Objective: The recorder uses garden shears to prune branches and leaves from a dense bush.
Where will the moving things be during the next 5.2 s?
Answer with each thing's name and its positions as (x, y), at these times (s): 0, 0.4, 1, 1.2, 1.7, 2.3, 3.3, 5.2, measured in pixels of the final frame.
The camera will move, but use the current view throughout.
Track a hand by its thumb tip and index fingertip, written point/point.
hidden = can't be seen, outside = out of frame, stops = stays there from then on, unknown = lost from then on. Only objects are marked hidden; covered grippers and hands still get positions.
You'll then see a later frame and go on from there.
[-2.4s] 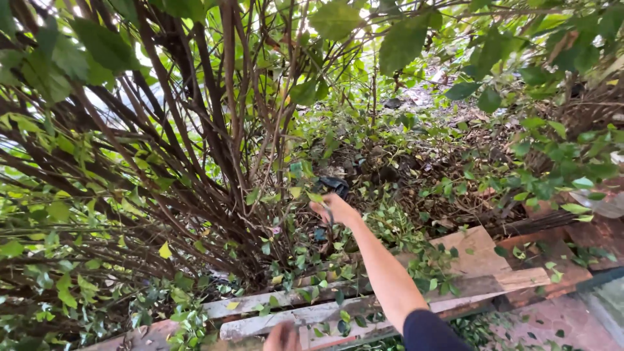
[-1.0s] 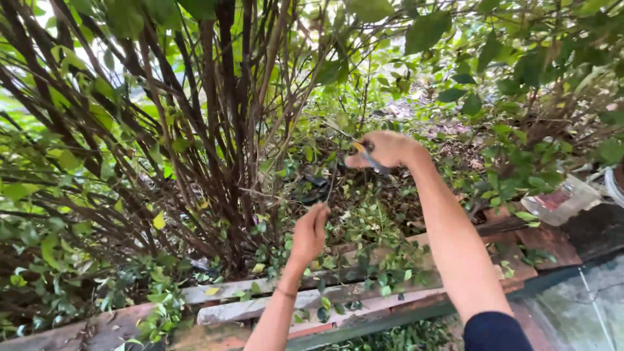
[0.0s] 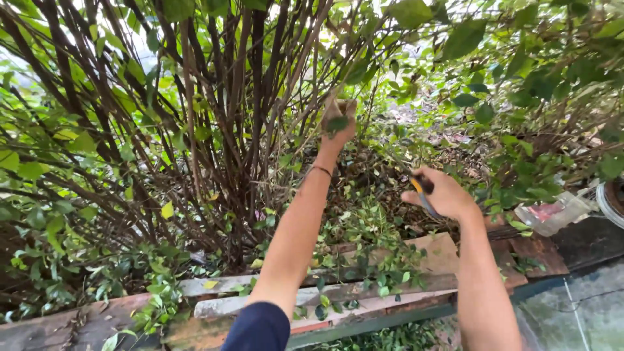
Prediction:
garden shears with grey and orange handles: (414, 182) (416, 150) (366, 150) (362, 172) (412, 308) (419, 327) outside hidden
long thin leafy twig: (349, 83) (356, 112) (332, 190) (317, 202) (365, 247) (379, 254) (401, 232) (410, 229)
left hand: (351, 111)/(343, 104) (350, 131)/(353, 127) (302, 251)/(306, 246) (290, 272)/(293, 266) (301, 306)/(300, 301) (320, 297)/(320, 299) (421, 282)/(418, 279) (402, 245)/(400, 243)
right hand: (401, 197)/(415, 177) (407, 170)/(414, 156) (362, 167)/(376, 157) (358, 191)/(376, 182) (397, 328)/(406, 327) (408, 345)/(407, 343) outside unknown

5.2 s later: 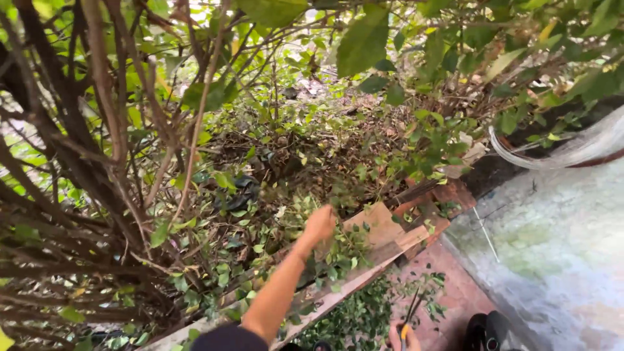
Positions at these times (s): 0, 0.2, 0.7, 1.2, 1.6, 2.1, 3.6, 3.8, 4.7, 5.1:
garden shears with grey and orange handles: hidden (395, 313) (380, 234) (365, 213) (396, 234) (483, 269) (386, 208) (411, 232) (466, 143) (470, 179)
long thin leafy twig: (336, 195) (337, 231) (345, 237) (345, 229) (354, 253) hidden hidden hidden hidden hidden
left hand: (331, 213)/(329, 211) (325, 228)/(324, 225) (326, 222)/(324, 225) (328, 235)/(327, 232) (366, 295)/(373, 282) (434, 300)/(433, 294) (363, 209)/(361, 213) (380, 227)/(384, 225) (449, 57)/(480, 21) (418, 77)/(423, 59)

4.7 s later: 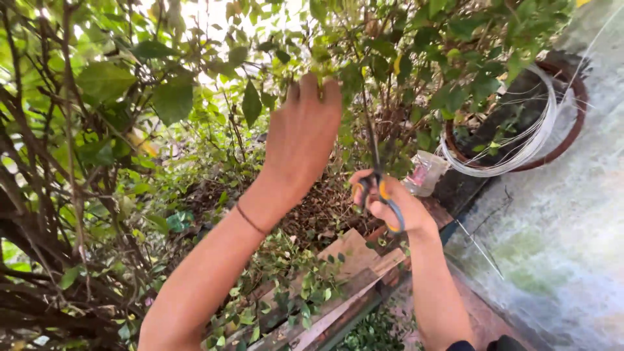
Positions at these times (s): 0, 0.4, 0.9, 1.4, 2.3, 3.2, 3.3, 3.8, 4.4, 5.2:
garden shears with grey and orange handles: (377, 175) (395, 209) (467, 249) (388, 215) outside (292, 130) (276, 157) (232, 77) (254, 124) (255, 168)
small green leafy sprig: hidden hidden hidden hidden hidden hidden hidden (192, 66) (215, 63) (208, 132)
left hand: (314, 106)/(325, 72) (315, 123)/(314, 106) (385, 234)/(378, 229) outside outside (256, 52)/(252, 17) (265, 49)/(262, 42) (292, 77)/(292, 74) (189, 86)/(175, 45) (209, 154)/(197, 154)
right hand: (374, 209)/(355, 183) (389, 235)/(367, 208) (447, 268)/(438, 242) (366, 230)/(362, 212) outside (268, 155)/(292, 132) (258, 152)/(274, 122) (227, 124)/(250, 99) (238, 149)/(269, 109) (240, 185)/(242, 157)

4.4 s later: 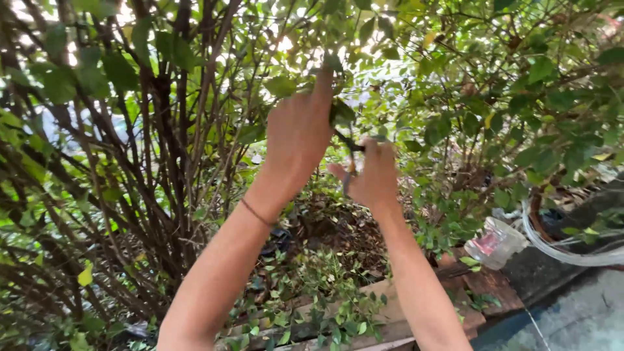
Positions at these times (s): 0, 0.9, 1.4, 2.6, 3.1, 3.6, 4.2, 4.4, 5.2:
garden shears with grey and orange handles: (351, 151) (340, 187) (395, 113) (376, 120) (385, 89) (401, 76) (397, 59) (408, 101) (434, 51)
small green leafy sprig: (333, 98) (314, 148) hidden hidden hidden hidden hidden hidden hidden
left hand: (320, 110)/(321, 79) (325, 161)/(316, 159) (371, 253)/(368, 221) (322, 105)/(325, 98) (319, 103)/(323, 96) (312, 102)/(316, 93) (307, 106)/(317, 82) (300, 97)/(311, 67) (418, 42)/outside
right hand: (332, 168)/(367, 142) (325, 198)/(331, 176) (390, 117)/(374, 130) (354, 130)/(361, 138) (366, 92)/(376, 94) (378, 85)/(393, 86) (376, 77)/(389, 78) (389, 116)/(398, 117) (416, 53)/(429, 86)

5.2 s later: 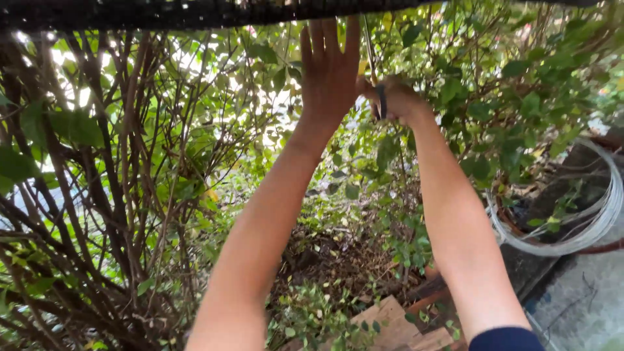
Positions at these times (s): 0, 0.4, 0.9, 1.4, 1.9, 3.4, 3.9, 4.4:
garden shears with grey and orange handles: (374, 78) (382, 74) (369, 103) (384, 166) (328, 218) hidden outside outside
left hand: (355, 72)/(348, 19) (335, 46)/(332, 21) (337, 122)/(336, 115) (321, 172)/(321, 169) (336, 206)/(330, 198) (294, 273)/(289, 263) outside (588, 104)/(623, 86)
right hand: (357, 82)/(377, 110) (364, 84)/(378, 85) (353, 118)/(363, 124) (380, 178)/(372, 183) (335, 229)/(321, 221) unknown

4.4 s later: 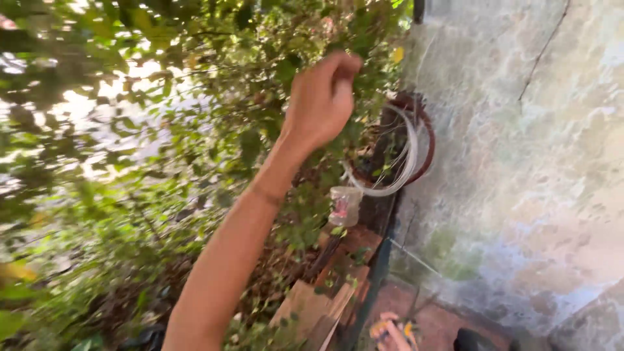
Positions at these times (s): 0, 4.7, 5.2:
long branch with green leaves: hidden (423, 174) (387, 193)
left hand: (338, 76)/(350, 60) (461, 233)/(477, 203) (405, 254)/(403, 244)

